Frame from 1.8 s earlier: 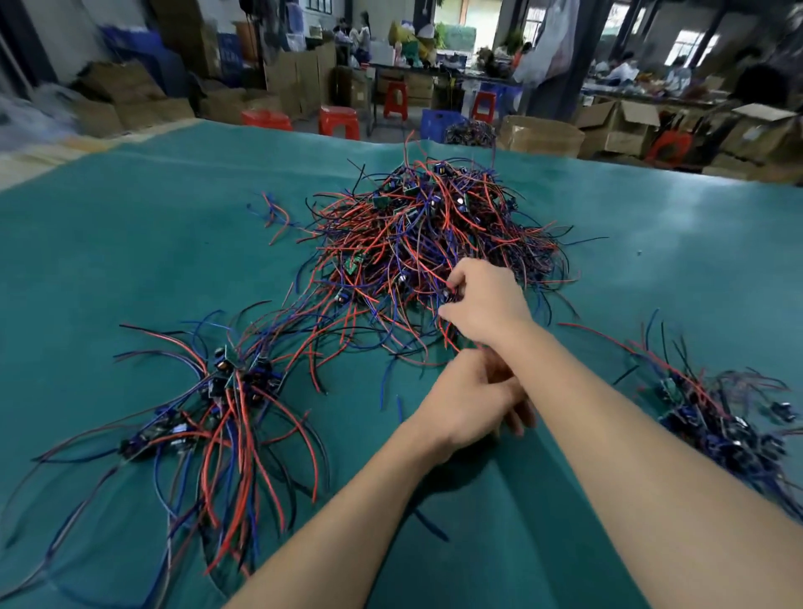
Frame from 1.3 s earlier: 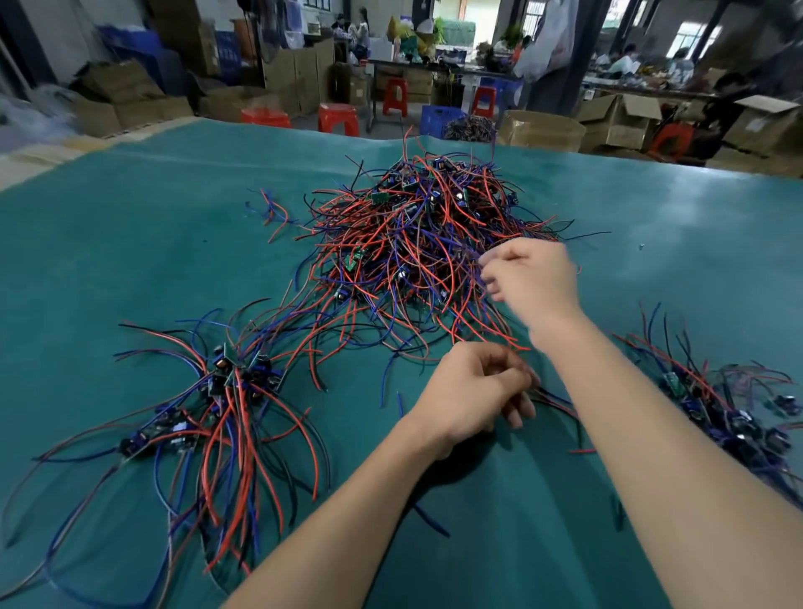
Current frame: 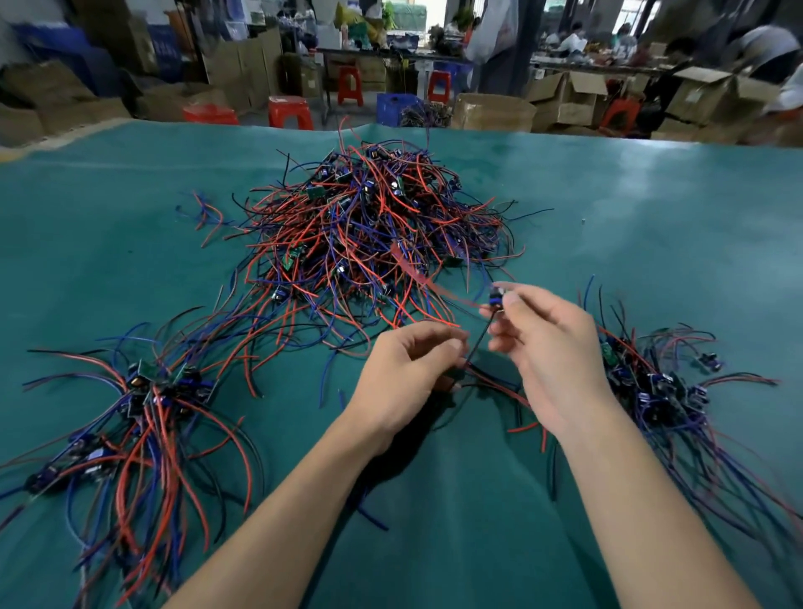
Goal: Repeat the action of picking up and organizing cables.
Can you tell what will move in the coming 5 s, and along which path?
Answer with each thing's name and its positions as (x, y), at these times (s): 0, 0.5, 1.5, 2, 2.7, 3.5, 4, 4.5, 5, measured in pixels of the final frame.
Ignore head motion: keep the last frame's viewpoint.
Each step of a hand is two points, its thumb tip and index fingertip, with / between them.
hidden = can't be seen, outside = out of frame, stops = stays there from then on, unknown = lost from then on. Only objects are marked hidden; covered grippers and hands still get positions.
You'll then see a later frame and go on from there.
small circuit board with colored wires: (497, 299) (471, 318) (482, 337) (460, 312) hidden hidden hidden hidden hidden
small circuit board with colored wires: hidden hidden hidden hidden hidden (401, 264) (460, 322) (466, 331) (448, 319)
left hand: (455, 344)/(467, 344) (463, 335)/(465, 343) (469, 354)/(471, 371) (442, 330)/(456, 344) (451, 341)/(459, 353) (444, 347)/(458, 351) (445, 317)/(459, 336) (459, 340)/(463, 356) (438, 331)/(450, 336)
right hand: (504, 299)/(492, 290) (475, 327)/(464, 305) (495, 291)/(497, 304) (443, 312)/(446, 315) (631, 319)/(667, 313) (383, 272)/(403, 276) (464, 313)/(461, 313) (467, 307)/(465, 318) (673, 272)/(648, 291)

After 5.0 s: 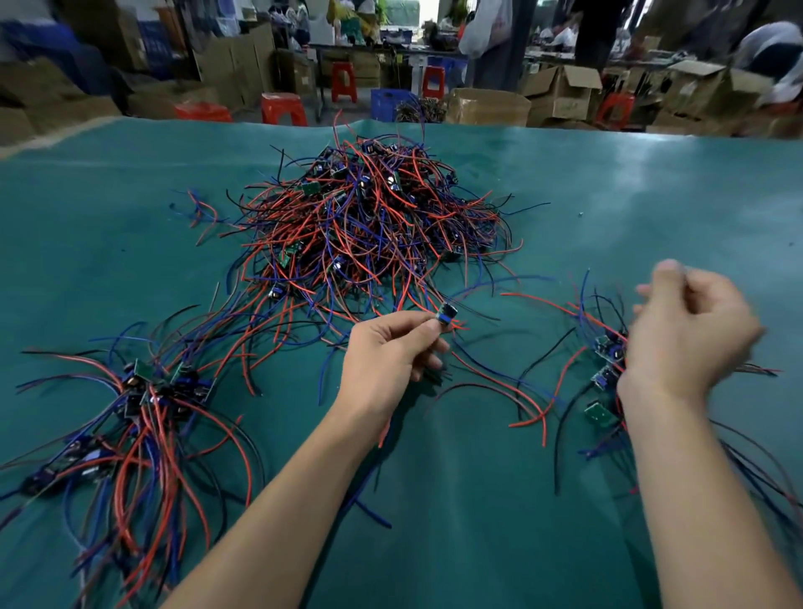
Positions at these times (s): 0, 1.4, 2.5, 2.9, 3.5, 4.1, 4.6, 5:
small circuit board with colored wires: hidden hidden (403, 245) (421, 246) (450, 306) (463, 321) (460, 331) (455, 328)
left hand: (437, 326)/(449, 331) (447, 354)/(454, 342) (429, 339)/(426, 331) (422, 334)/(422, 328) (440, 314)/(444, 327) (458, 335)/(466, 351) (460, 324)/(462, 363) (454, 321)/(462, 353)
right hand: (672, 263)/(648, 283) (484, 294)/(498, 305) (389, 258)/(410, 268) (432, 248)/(444, 264) (429, 356)/(451, 366) (466, 306)/(464, 308) (469, 308)/(492, 283) (617, 266)/(638, 262)

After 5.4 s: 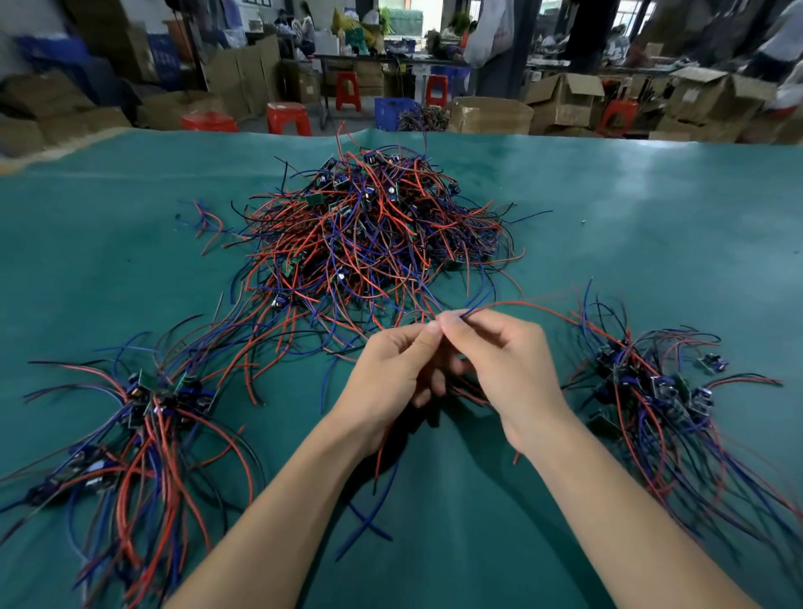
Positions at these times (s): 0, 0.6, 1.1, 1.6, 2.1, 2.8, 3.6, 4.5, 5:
small circuit board with colored wires: (444, 323) (713, 281) hidden hidden hidden hidden hidden hidden hidden
small circuit board with colored wires: hidden hidden hidden (416, 259) (421, 274) (488, 319) (475, 345) (466, 332) (573, 180)
left hand: (439, 322)/(459, 356) (448, 354)/(469, 369) (451, 352)/(466, 367) (450, 348)/(465, 363) (428, 316)/(446, 328) (444, 346)/(457, 335) (469, 352)/(476, 374) (459, 340)/(473, 364) (464, 345)/(478, 360)
right hand: (444, 317)/(437, 333) (717, 244)/(699, 258) (549, 293)/(551, 303) (424, 267)/(425, 271) (468, 362)/(467, 370) (493, 313)/(491, 311) (476, 324)/(466, 330) (461, 330)/(464, 348) (569, 142)/(547, 185)

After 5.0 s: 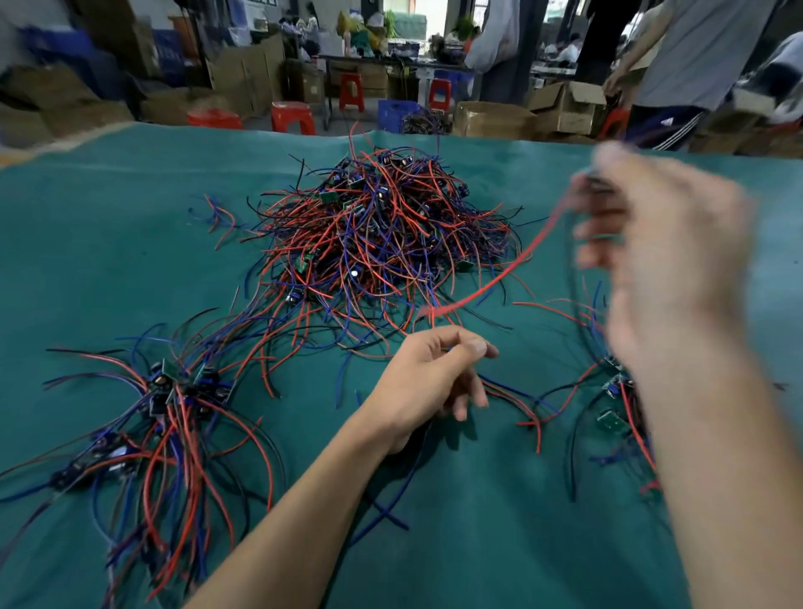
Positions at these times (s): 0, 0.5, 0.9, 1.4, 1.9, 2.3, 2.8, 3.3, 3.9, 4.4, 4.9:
small circuit board with colored wires: (598, 185) (183, 400) (183, 400) (183, 400) (183, 400) hidden hidden hidden hidden hidden hidden
small circuit board with colored wires: hidden hidden (421, 249) (461, 261) (457, 319) (489, 330) (516, 337) (482, 310) (740, 272) hidden hidden
left hand: (479, 343)/(493, 358) (449, 354)/(461, 355) (469, 350)/(479, 345) (450, 324)/(461, 324) (457, 334)/(479, 342) (485, 336)/(496, 382) (488, 351)/(484, 390) (474, 335)/(482, 372) (479, 357)/(489, 392) unknown
right hand: (595, 148)/(573, 189) (355, 260)/(364, 270) (423, 260)/(419, 252) (520, 291)/(516, 298) (476, 327)/(483, 355) (498, 316)/(478, 323) (623, 283)/(612, 313) (484, 306)/(472, 325) (745, 249)/(726, 265) unknown

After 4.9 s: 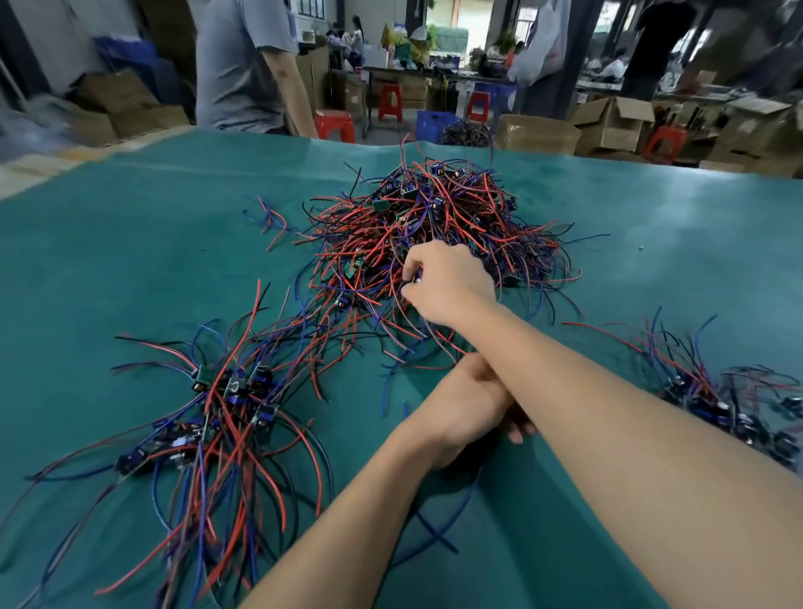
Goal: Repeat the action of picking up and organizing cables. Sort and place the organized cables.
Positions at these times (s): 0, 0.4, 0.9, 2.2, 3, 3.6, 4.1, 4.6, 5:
small circuit board with colored wires: (413, 278) (616, 207) (524, 321) (543, 367) (527, 340) (713, 382) hidden hidden hidden
small circuit board with colored wires: hidden hidden hidden hidden hidden hidden (496, 263) (496, 326) (546, 361)
left hand: (505, 381)/(520, 362) (523, 372)/(536, 372) (516, 333)/(541, 347) (550, 365)/(552, 389) (523, 357)/(532, 382) (516, 366)/(531, 381) (499, 360)/(515, 363) (499, 338)/(521, 362) (544, 386)/(534, 417)
right hand: (407, 277)/(416, 283) (609, 218)/(611, 220) (520, 334)/(511, 311) (602, 315)/(609, 330) (522, 344)/(521, 339) (675, 313)/(713, 333) (510, 281)/(506, 301) (488, 441)/(529, 473) (550, 341)/(543, 354)

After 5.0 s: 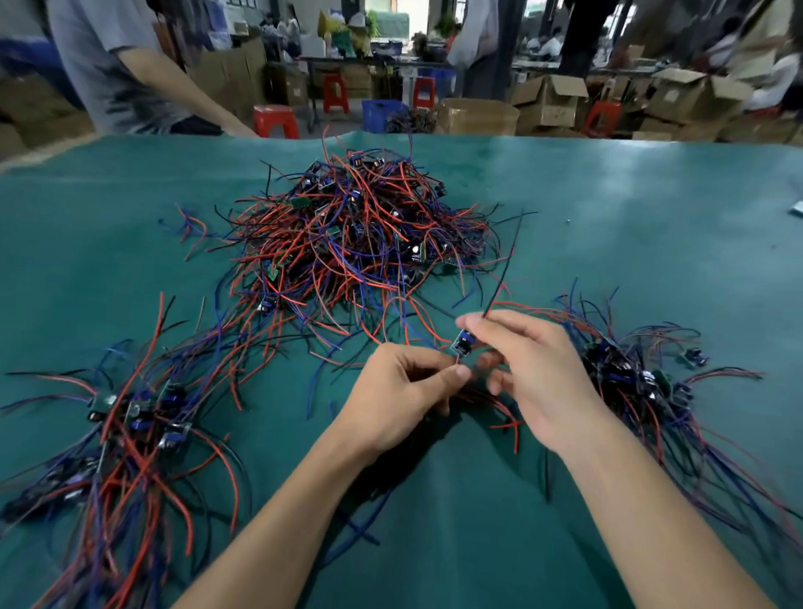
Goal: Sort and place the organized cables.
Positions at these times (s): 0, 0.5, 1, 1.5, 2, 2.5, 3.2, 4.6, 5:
small circuit board with colored wires: (463, 342) (459, 342) (464, 346) (448, 337) (612, 285) (92, 413) hidden hidden hidden
small circuit board with colored wires: (418, 251) (418, 251) (418, 251) (418, 251) (418, 251) (418, 251) (418, 253) (466, 341) (438, 313)
left hand: (462, 366)/(455, 397) (458, 344)/(457, 356) (463, 357)/(462, 370) (446, 348)/(455, 363) (468, 382)/(480, 396) (450, 370)/(464, 376) (454, 369)/(471, 379) (454, 353)/(463, 372) (430, 332)/(448, 345)
right hand: (466, 321)/(460, 335) (458, 327)/(456, 331) (541, 292)/(539, 310) (439, 325)/(436, 341) (629, 254)/(625, 270) (79, 302)/(159, 380) (417, 270)/(401, 250) (507, 295)/(501, 301) (493, 284)/(486, 300)

